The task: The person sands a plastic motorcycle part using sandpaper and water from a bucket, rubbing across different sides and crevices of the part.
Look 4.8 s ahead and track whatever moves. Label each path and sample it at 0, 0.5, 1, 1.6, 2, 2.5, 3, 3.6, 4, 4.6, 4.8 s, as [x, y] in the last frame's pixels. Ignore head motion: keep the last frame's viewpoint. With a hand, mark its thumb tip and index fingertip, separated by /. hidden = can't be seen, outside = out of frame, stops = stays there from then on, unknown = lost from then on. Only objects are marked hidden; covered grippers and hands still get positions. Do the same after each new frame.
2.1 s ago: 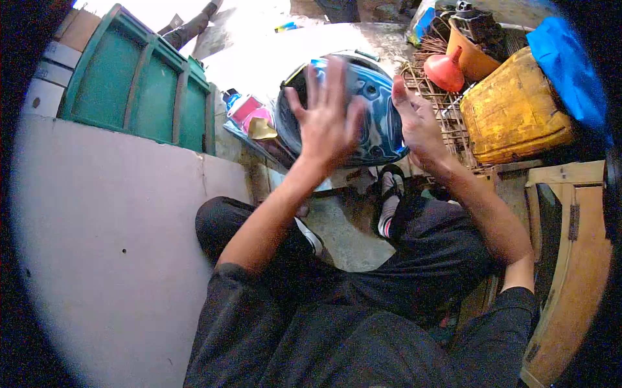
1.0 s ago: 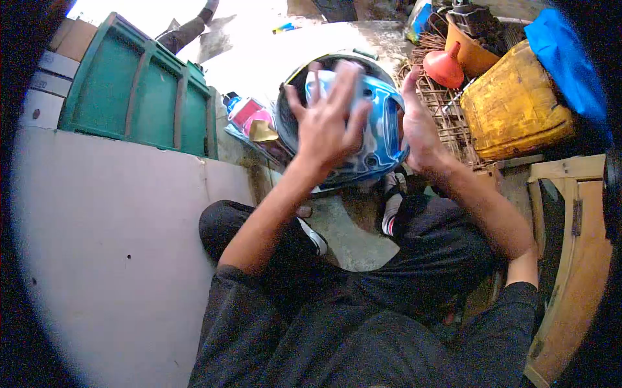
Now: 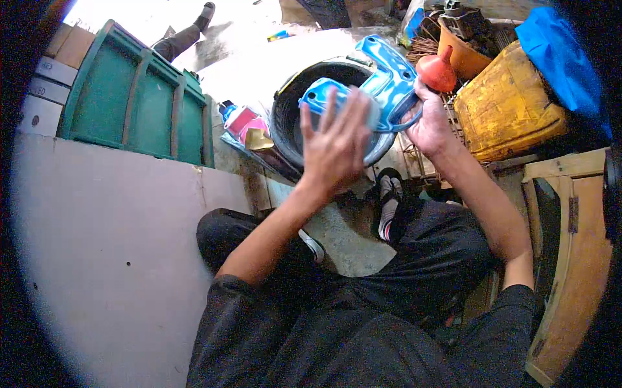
blue marbled plastic motorcycle part: [381, 95] [379, 97] [381, 80] [391, 98] [386, 88] [376, 117] [392, 127] [401, 128] [391, 126] [392, 128] [399, 127]
small folded piece of sandpaper: [368, 111] [315, 85] [326, 79] [333, 85] [313, 75] [309, 78] [332, 81] [355, 96] [324, 86] [335, 86] [355, 98]
left hand: [364, 129]/[364, 99] [322, 97]/[312, 75] [332, 104]/[327, 75] [330, 103]/[328, 75] [313, 96]/[308, 66] [320, 107]/[318, 75] [331, 107]/[332, 79] [347, 132]/[356, 97] [319, 102]/[324, 80] [338, 109]/[336, 83] [342, 132]/[352, 94]
right hand: [417, 74]/[400, 71] [420, 70]/[402, 71] [416, 51]/[397, 51] [439, 72]/[411, 63] [438, 58]/[392, 46] [416, 71]/[374, 61] [435, 92]/[390, 70] [443, 91]/[406, 74] [437, 88]/[397, 73] [434, 93]/[397, 75] [438, 95]/[401, 71]

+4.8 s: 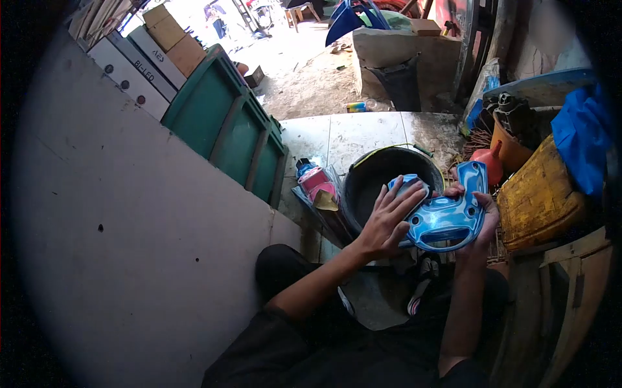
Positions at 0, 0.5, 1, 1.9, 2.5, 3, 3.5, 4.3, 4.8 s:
small folded piece of sandpaper: [418, 190] [401, 175] [415, 191] [413, 188] [426, 199] [400, 179] [424, 199] [410, 190] [428, 204]
left hand: [405, 214]/[416, 186] [397, 191]/[404, 173] [404, 224]/[421, 197] [405, 219]/[414, 186] [406, 236]/[428, 206] [383, 187]/[402, 178] [403, 225]/[420, 202] [395, 223]/[410, 194] [406, 235]/[426, 208]
right hand: [477, 194]/[454, 172] [475, 193]/[452, 177] [477, 193]/[453, 175] [475, 194]/[453, 181] [475, 194]/[459, 187] [473, 199]/[450, 184] [471, 198]/[448, 186] [473, 198]/[447, 187] [470, 196]/[451, 183]

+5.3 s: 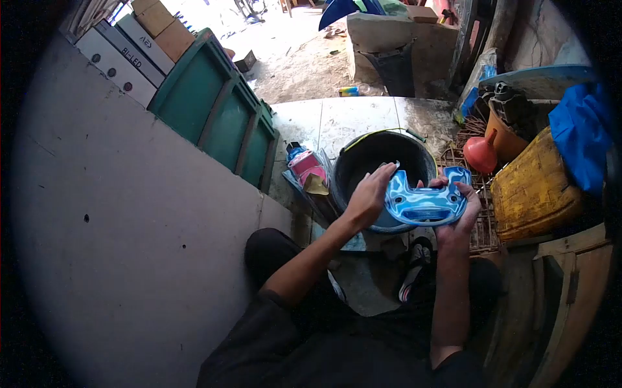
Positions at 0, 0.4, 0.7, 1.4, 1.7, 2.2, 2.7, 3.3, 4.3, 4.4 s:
blue marbled plastic motorcycle part: [425, 202] [431, 200] [433, 201] [434, 201] [432, 203] [439, 203] [433, 205] [436, 206] [418, 206] [420, 211]
small folded piece of sandpaper: [394, 167] [406, 177] [405, 179] [405, 188] [404, 188] [427, 198] [407, 184] [421, 194] [396, 177] [403, 189]
left hand: [389, 180]/[396, 166] [407, 206]/[407, 173] [408, 205]/[409, 176] [409, 219]/[406, 185] [412, 218]/[406, 182] [423, 245]/[425, 199] [409, 215]/[412, 181] [406, 235]/[423, 197] [367, 193]/[393, 180] [378, 202]/[397, 184]
right hand: [458, 182]/[441, 170] [464, 180]/[450, 166] [466, 182]/[455, 170] [456, 185]/[453, 164] [454, 186]/[449, 169] [453, 188]/[448, 177] [454, 186]/[447, 169] [457, 184]/[441, 170] [450, 189]/[427, 179] [449, 191]/[425, 181]

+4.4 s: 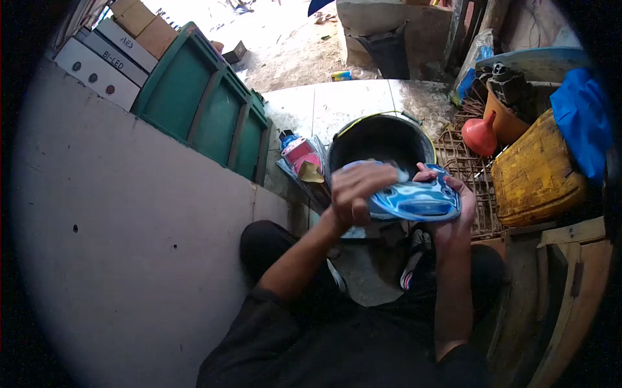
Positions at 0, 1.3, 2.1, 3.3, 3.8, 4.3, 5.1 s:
blue marbled plastic motorcycle part: [418, 198] [432, 183] [423, 179] [410, 176] [411, 176] [406, 177] [403, 175]
small folded piece of sandpaper: [398, 176] [412, 171] [402, 163] [377, 157] [380, 167] [379, 170] [369, 165]
left hand: [371, 191]/[392, 171] [413, 210]/[416, 171] [380, 187]/[406, 161] [392, 196]/[381, 150] [400, 208]/[381, 162] [401, 218]/[383, 164] [395, 211]/[372, 158]
right hand: [448, 176]/[423, 166] [452, 165]/[445, 144] [482, 160]/[469, 154] [475, 176]/[464, 161] [466, 181]/[454, 165] [462, 174]/[448, 159] [467, 173]/[451, 155]

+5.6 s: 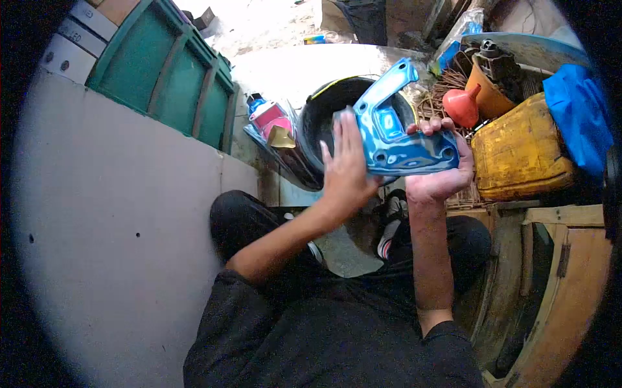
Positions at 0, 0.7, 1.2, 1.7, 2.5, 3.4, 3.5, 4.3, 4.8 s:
blue marbled plastic motorcycle part: [391, 139] [394, 132] [393, 119] [397, 121] [397, 123] [396, 126] [392, 123] stops
small folded piece of sandpaper: [344, 119] [361, 131] [347, 91] [344, 88] [364, 102] [371, 129] [355, 106] [338, 88] [354, 95]
left hand: [379, 169]/[349, 114] [386, 181]/[368, 129] [361, 145]/[346, 90] [365, 140]/[353, 92] [374, 154]/[379, 110] [379, 168]/[387, 134] [378, 162]/[380, 126] [357, 154]/[339, 93] [348, 134]/[362, 102]
right hand: [465, 141]/[449, 121] [473, 140]/[459, 123] [474, 138]/[467, 121] [475, 143]/[469, 129] [471, 143]/[461, 131] stops

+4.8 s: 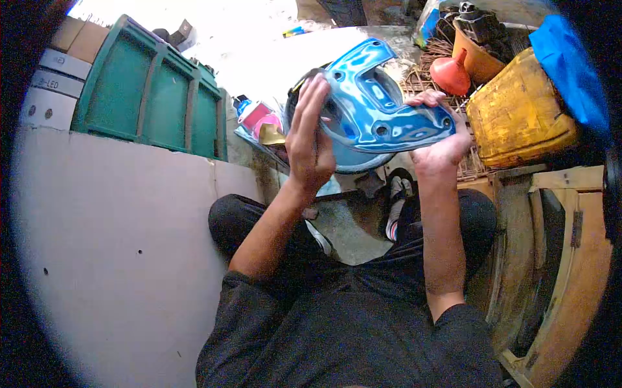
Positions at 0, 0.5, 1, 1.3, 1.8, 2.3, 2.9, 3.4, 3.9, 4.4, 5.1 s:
blue marbled plastic motorcycle part: [364, 107] [347, 110] [341, 133] [340, 133] [343, 100] [345, 100] [356, 94] [345, 88] [357, 82] [367, 86] [367, 87]
small folded piece of sandpaper: [317, 81] hidden hidden hidden hidden hidden [301, 104] [306, 96] [323, 99] [331, 101] [332, 103]
left hand: [320, 122]/[325, 87] [325, 118]/[325, 108] [324, 134]/[321, 138] [328, 132]/[324, 134] [333, 109]/[328, 103] [317, 129]/[318, 116] [304, 111]/[304, 105] [304, 95]/[305, 93] [321, 110]/[324, 95] [333, 111]/[337, 98] [335, 116]/[338, 102]
right hand: [454, 109]/[444, 98] [372, 75]/[365, 87] [346, 100]/[349, 112] [347, 107]/[342, 118] [354, 83]/[337, 94] [349, 81]/[348, 78] [378, 64]/[366, 68] [393, 62]/[382, 65] [406, 60]/[393, 65] [421, 65]/[404, 70] [415, 64]/[401, 69]

